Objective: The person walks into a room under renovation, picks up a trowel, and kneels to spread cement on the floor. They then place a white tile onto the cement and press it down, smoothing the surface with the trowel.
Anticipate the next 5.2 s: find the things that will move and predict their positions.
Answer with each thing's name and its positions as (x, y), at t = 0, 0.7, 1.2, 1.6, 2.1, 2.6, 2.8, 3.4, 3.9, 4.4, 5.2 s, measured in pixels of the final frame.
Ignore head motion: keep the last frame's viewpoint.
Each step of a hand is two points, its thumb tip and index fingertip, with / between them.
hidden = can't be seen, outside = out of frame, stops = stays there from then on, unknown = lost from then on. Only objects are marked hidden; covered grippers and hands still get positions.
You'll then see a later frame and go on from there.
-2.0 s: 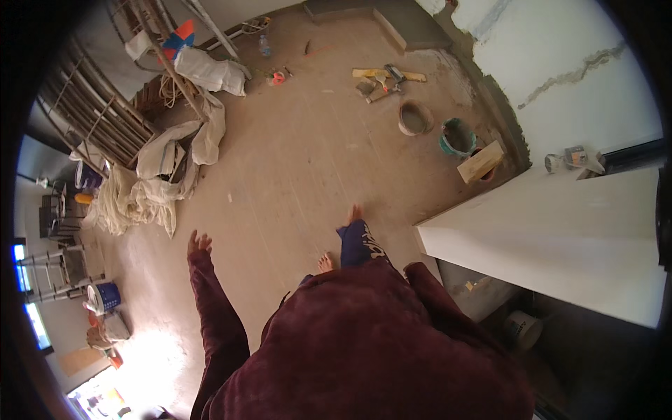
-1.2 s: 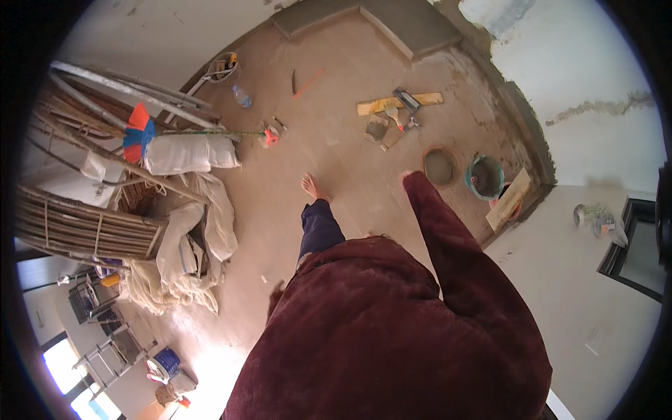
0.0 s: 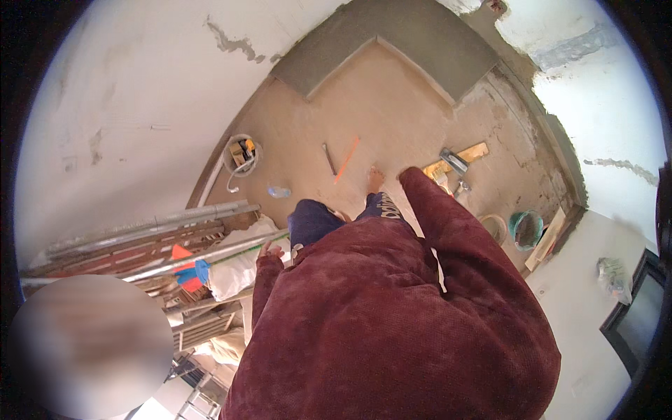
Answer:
right hand: (398, 185)/(399, 180) (103, 295)/(88, 299) (62, 209)/(46, 206) (338, 171)/(346, 171) (357, 195)/(360, 194) (354, 180)/(357, 181) (341, 202)/(345, 201) (340, 159)/(345, 157) (339, 185)/(342, 183) (350, 200)/(353, 201) (396, 213)/(393, 213)

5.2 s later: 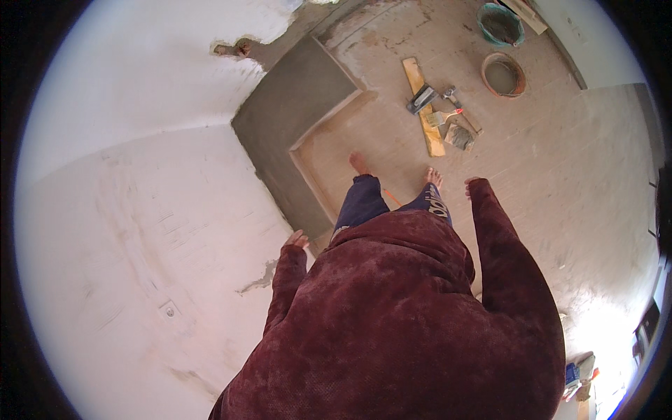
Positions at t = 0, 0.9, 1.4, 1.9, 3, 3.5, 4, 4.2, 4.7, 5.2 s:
left hand: (303, 237)/(300, 230) (284, 136)/(282, 132) (356, 259)/(354, 254) (356, 213)/(352, 206) (375, 239)/(369, 233) (374, 245)/(372, 242) (370, 241)/(365, 236) (371, 236)/(366, 234) (368, 229)/(365, 226) (367, 216)/(364, 210)
right hand: (464, 180)/(463, 183) (453, 185)/(451, 187) (497, 190)/(496, 192) (484, 174)/(481, 175) (497, 171)/(496, 169) (493, 179)/(491, 176) (490, 186)/(487, 183) (493, 191)/(490, 188) (493, 188)/(493, 186) (488, 177)/(489, 176)

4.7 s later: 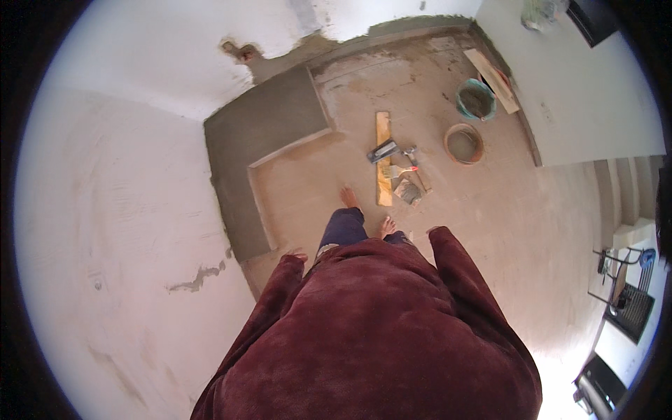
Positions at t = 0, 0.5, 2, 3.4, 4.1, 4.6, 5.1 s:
green bucket: (476, 100) (476, 100) (476, 100) (476, 100) (473, 103) (423, 70) (390, 56)
pointed trowel with wooden handle: (478, 106) (478, 106) (478, 106) (478, 106) (473, 111) (420, 71) (384, 53)
left hand: (305, 258)/(302, 255) (307, 245)/(304, 239) (380, 99)/(375, 107) (367, 117)/(357, 112) (373, 111)/(361, 110) (404, 103)/(400, 105) (398, 94)/(397, 98)
right hand: (431, 242)/(431, 241) (427, 233)/(429, 232) (418, 96)/(417, 101) (475, 135)/(478, 130) (487, 128)/(490, 131) (441, 87)/(442, 89) (405, 71)/(403, 72)

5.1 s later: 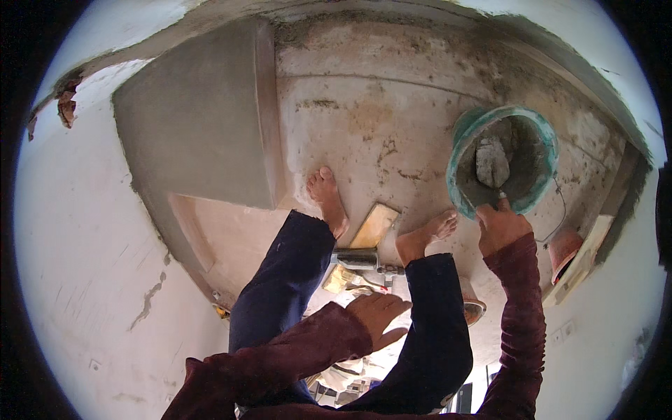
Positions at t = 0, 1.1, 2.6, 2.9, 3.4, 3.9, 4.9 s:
green bucket: (501, 162) (497, 153) (487, 174) stops
pointed trowel with wooden handle: (495, 173) (496, 170) (501, 160) (504, 171) (534, 187) (550, 200) (539, 179)
left hand: (401, 332)/(406, 305) (372, 269)/(385, 257) (382, 275)/(396, 260) (384, 273)/(395, 259) (379, 268)/(389, 254) (381, 263)/(387, 250) (380, 265)/(390, 247)
right hand: (489, 227)/(486, 215) (503, 206)/(518, 200) (523, 201)/(529, 171) (522, 208)/(525, 188) (544, 249)/(553, 228) (537, 248)/(544, 242) (547, 224)/(558, 214)

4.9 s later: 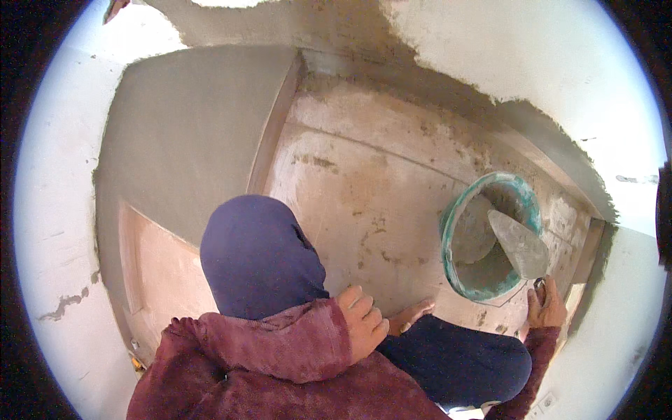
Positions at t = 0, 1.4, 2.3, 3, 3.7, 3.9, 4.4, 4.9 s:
pointed trowel with wooden handle: (524, 253) (551, 252) outside (476, 92) (510, 101) (521, 94) (532, 114) (576, 307)
left hand: (365, 344)/(380, 323) (347, 364)/(377, 331) (367, 364)/(393, 337) (235, 63)/(217, 58) (322, 141)/(325, 121) (298, 127)/(290, 97) (176, 106)/(166, 103) (175, 240)/(221, 170)
right hand: (534, 294)/(544, 281) (527, 317)/(538, 302) outside (503, 196)/(513, 160) (536, 217)/(537, 185) (549, 216)/(548, 181) (550, 230)/(557, 198) (585, 333)/(593, 317)

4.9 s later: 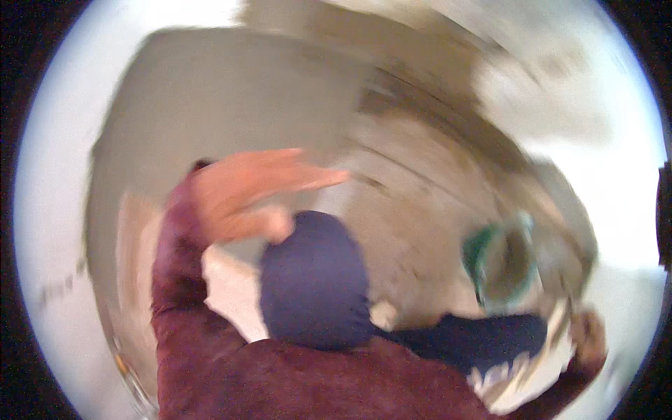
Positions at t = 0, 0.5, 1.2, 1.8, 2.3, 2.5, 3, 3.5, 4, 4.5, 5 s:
pointed trowel with wooden handle: (567, 304) (513, 282) (497, 274) (497, 274) hidden hidden hidden hidden hidden hidden hidden
left hand: (279, 246)/(327, 173) (382, 342)/(403, 280) (382, 349)/(386, 316) (396, 417)/(352, 377) outside outside outside outside outside outside outside
right hand: (575, 324)/(580, 311) (530, 316)/(532, 305) (496, 341)/(495, 325) (497, 374)/(491, 355) (538, 214)/(524, 199) (482, 271)/(461, 248) (235, 403)/(235, 375) (180, 411)/(183, 403) outside outside outside

